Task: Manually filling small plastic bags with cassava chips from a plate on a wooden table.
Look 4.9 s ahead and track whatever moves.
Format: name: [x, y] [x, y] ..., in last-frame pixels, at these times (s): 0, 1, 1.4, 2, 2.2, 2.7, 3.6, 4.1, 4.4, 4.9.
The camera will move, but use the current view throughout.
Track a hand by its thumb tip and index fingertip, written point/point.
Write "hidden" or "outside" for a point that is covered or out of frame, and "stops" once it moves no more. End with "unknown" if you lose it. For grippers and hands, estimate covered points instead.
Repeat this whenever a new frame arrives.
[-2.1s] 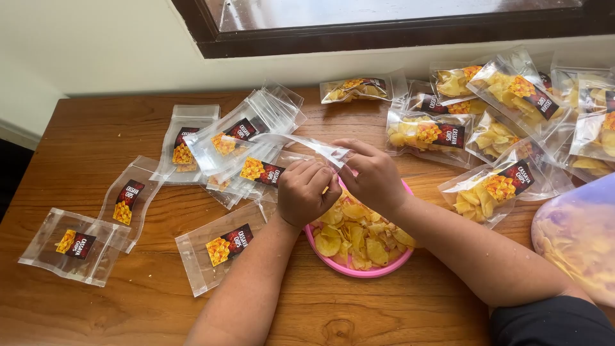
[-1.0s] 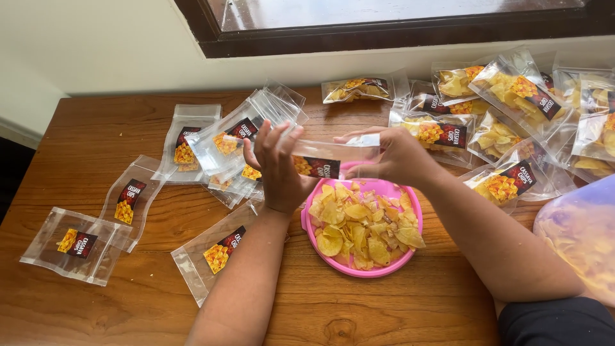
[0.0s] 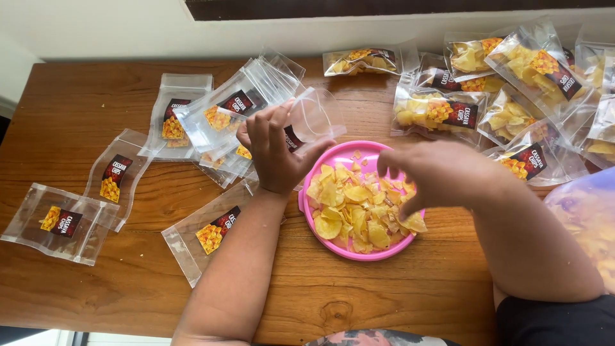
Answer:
clear zip bag with cassava chips label: [306, 125] [308, 123] [309, 122] [312, 122] [312, 123] [318, 128] [327, 138] [295, 123] [299, 122] [303, 123]
handful of yellow cassava chips: hidden hidden hidden [378, 184] [379, 182] [388, 164] [346, 138] hidden hidden hidden
left hand: [333, 142]/[291, 104] [332, 138]/[287, 101] [333, 139]/[289, 100] [335, 141]/[293, 99] [335, 140]/[293, 100] [339, 145]/[303, 103] [351, 161]/[322, 112] [325, 140]/[273, 104] [329, 138]/[276, 101] [331, 140]/[281, 101]
right hand: [404, 223]/[388, 177] [393, 204]/[390, 171] [391, 210]/[369, 164] [392, 204]/[376, 175] [392, 198]/[375, 173] [394, 180]/[377, 157] [354, 148]/[357, 122] [323, 221]/[325, 174] [331, 223]/[325, 188] [351, 194]/[338, 174]

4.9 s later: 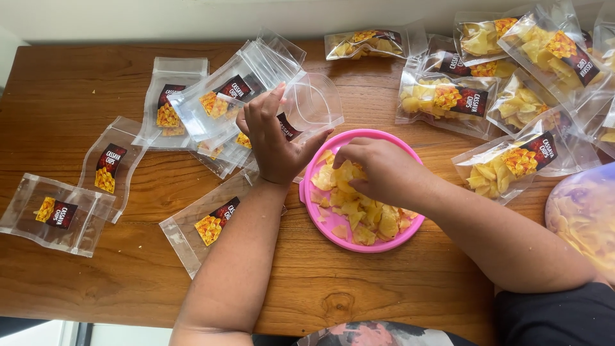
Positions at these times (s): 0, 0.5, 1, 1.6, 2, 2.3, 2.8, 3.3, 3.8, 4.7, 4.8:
clear zip bag with cassava chips label: [305, 111] [308, 111] [332, 127] [324, 124] [328, 126] [328, 125] [318, 122] [307, 120] stops
handful of yellow cassava chips: [346, 175] [359, 168] [384, 101] [367, 113] [360, 120] [344, 124] [337, 118] hidden hidden hidden hidden
left hand: [334, 130]/[281, 88] [335, 132]/[287, 89] [354, 151]/[323, 104] [349, 144]/[317, 99] [352, 152]/[323, 102] [351, 149]/[322, 102] [346, 144]/[308, 98] [338, 138]/[288, 97] [339, 137]/[292, 96] stops
right hand: [353, 185]/[340, 164] [360, 178]/[348, 164] [386, 114]/[387, 91] [371, 129]/[375, 103] [369, 131]/[374, 118] [360, 135]/[359, 123] [376, 132]/[361, 128] [372, 169]/[365, 137] [379, 186]/[360, 162] [367, 198]/[350, 171] [368, 193]/[355, 171]

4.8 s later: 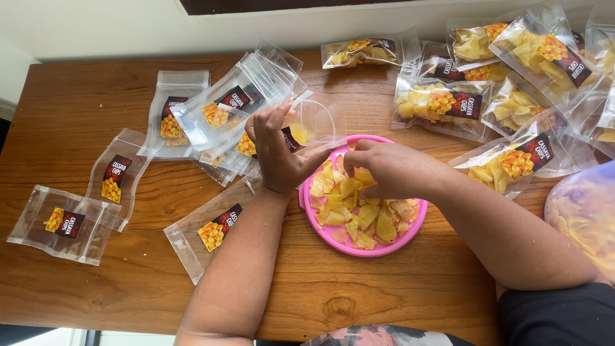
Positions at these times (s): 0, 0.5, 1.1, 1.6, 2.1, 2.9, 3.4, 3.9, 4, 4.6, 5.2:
clear zip bag with cassava chips label: [307, 127] [310, 126] [311, 124] [334, 137] [335, 137] [304, 126] [292, 125] [297, 126] [297, 126] [299, 127] [302, 128]
handful of yellow cassava chips: [361, 177] [356, 180] [373, 171] [372, 140] [349, 137] hidden hidden hidden hidden hidden hidden
left hand: [337, 144]/[290, 104] [339, 144]/[292, 103] [336, 141]/[293, 102] [353, 163]/[329, 115] [352, 162]/[329, 115] [335, 146]/[287, 108] [323, 149]/[266, 107] [331, 146]/[276, 104] [331, 147]/[275, 105] [331, 145]/[278, 104] [334, 148]/[281, 103]
right hand: [367, 197]/[354, 176] [368, 189]/[350, 170] [382, 177]/[372, 158] [378, 146]/[374, 126] [358, 143]/[363, 118] [364, 122]/[365, 116] [343, 212]/[328, 172] [352, 199]/[335, 173] [351, 198]/[337, 175] [355, 186]/[355, 168] [338, 205]/[328, 178]

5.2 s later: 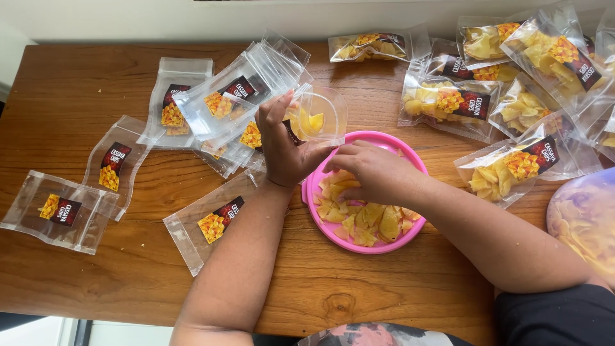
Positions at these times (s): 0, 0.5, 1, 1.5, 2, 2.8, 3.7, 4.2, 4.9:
clear zip bag with cassava chips label: [309, 121] [312, 123] [327, 127] [331, 126] [334, 127] [333, 133] stops
handful of yellow cassava chips: hidden [352, 185] [379, 114] [368, 111] [350, 123] [339, 134] hidden hidden hidden
handful of yellow cassava chips: hidden hidden hidden hidden hidden hidden hidden [367, 186] [371, 170]
left hand: [341, 143]/[289, 95] [345, 143]/[296, 98] [355, 151]/[319, 101] [353, 149]/[322, 100] [357, 150]/[325, 102] [359, 154]/[328, 109] [359, 155]/[332, 108] [358, 150]/[326, 104] [357, 150]/[324, 104]
right hand: [341, 202]/[333, 174] [350, 201]/[345, 173] [376, 129]/[387, 80] [366, 124]/[379, 109] [364, 134]/[364, 109] [362, 133]/[359, 130] [378, 136]/[395, 140] [380, 211]/[362, 173] [371, 184]/[363, 170]

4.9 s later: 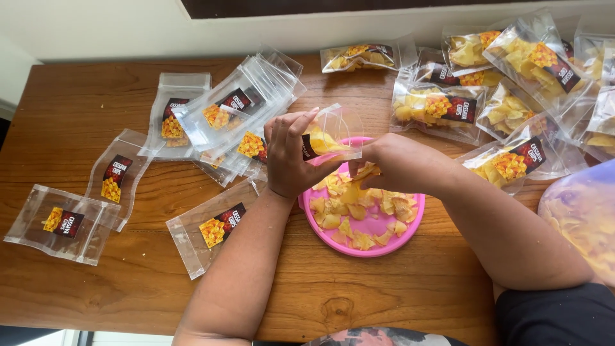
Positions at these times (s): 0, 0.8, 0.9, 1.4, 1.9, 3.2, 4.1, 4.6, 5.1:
clear zip bag with cassava chips label: [324, 139] [338, 141] [336, 140] [332, 140] [318, 134] [296, 108] [294, 109] [298, 110] [302, 111]
handful of yellow cassava chips: [364, 175] [373, 130] [368, 132] [345, 138] hidden hidden hidden hidden hidden
left hand: [349, 156]/[315, 113] [356, 164]/[334, 119] [355, 163]/[331, 118] [355, 164]/[328, 117] [344, 156]/[304, 113] [312, 128]/[273, 104] [310, 125]/[272, 102] [313, 127]/[275, 103] [317, 129]/[278, 104]
right hand: [364, 189]/[357, 175] [370, 141]/[369, 121] [361, 142]/[360, 120] [359, 141]/[360, 126] [359, 135]/[366, 135] [333, 216]/[315, 194] [375, 170]/[355, 160] [369, 190]/[355, 185] [371, 193]/[355, 184]

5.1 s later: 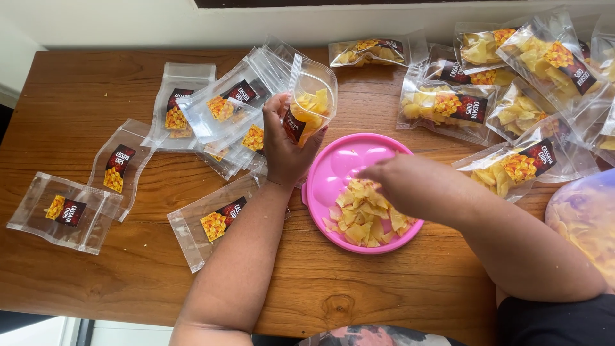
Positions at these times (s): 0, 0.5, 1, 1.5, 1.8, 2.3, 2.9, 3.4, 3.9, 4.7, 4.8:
clear zip bag with cassava chips label: [309, 106] [326, 114] [347, 101] [336, 128] [336, 124] [335, 128] [333, 126] [331, 122] [331, 117] [343, 119] [341, 116]
left hand: [324, 124]/[285, 98] [351, 147]/[299, 95] [337, 140]/[322, 105] [325, 140]/[312, 102] [329, 139]/[321, 95] [329, 145]/[337, 118] [319, 142]/[335, 116] [329, 134]/[343, 128] [334, 130]/[339, 128] [324, 126]/[326, 129] [319, 125]/[321, 126]
right hand: [377, 191]/[360, 182] [336, 143]/[345, 130] [377, 105]/[379, 107] [362, 116]/[360, 114] [355, 120]/[352, 120] [351, 119]/[352, 118] [352, 120]/[351, 122] [349, 122]/[350, 128] [347, 128]/[344, 133] [343, 128]/[345, 116] [343, 125]/[346, 101]

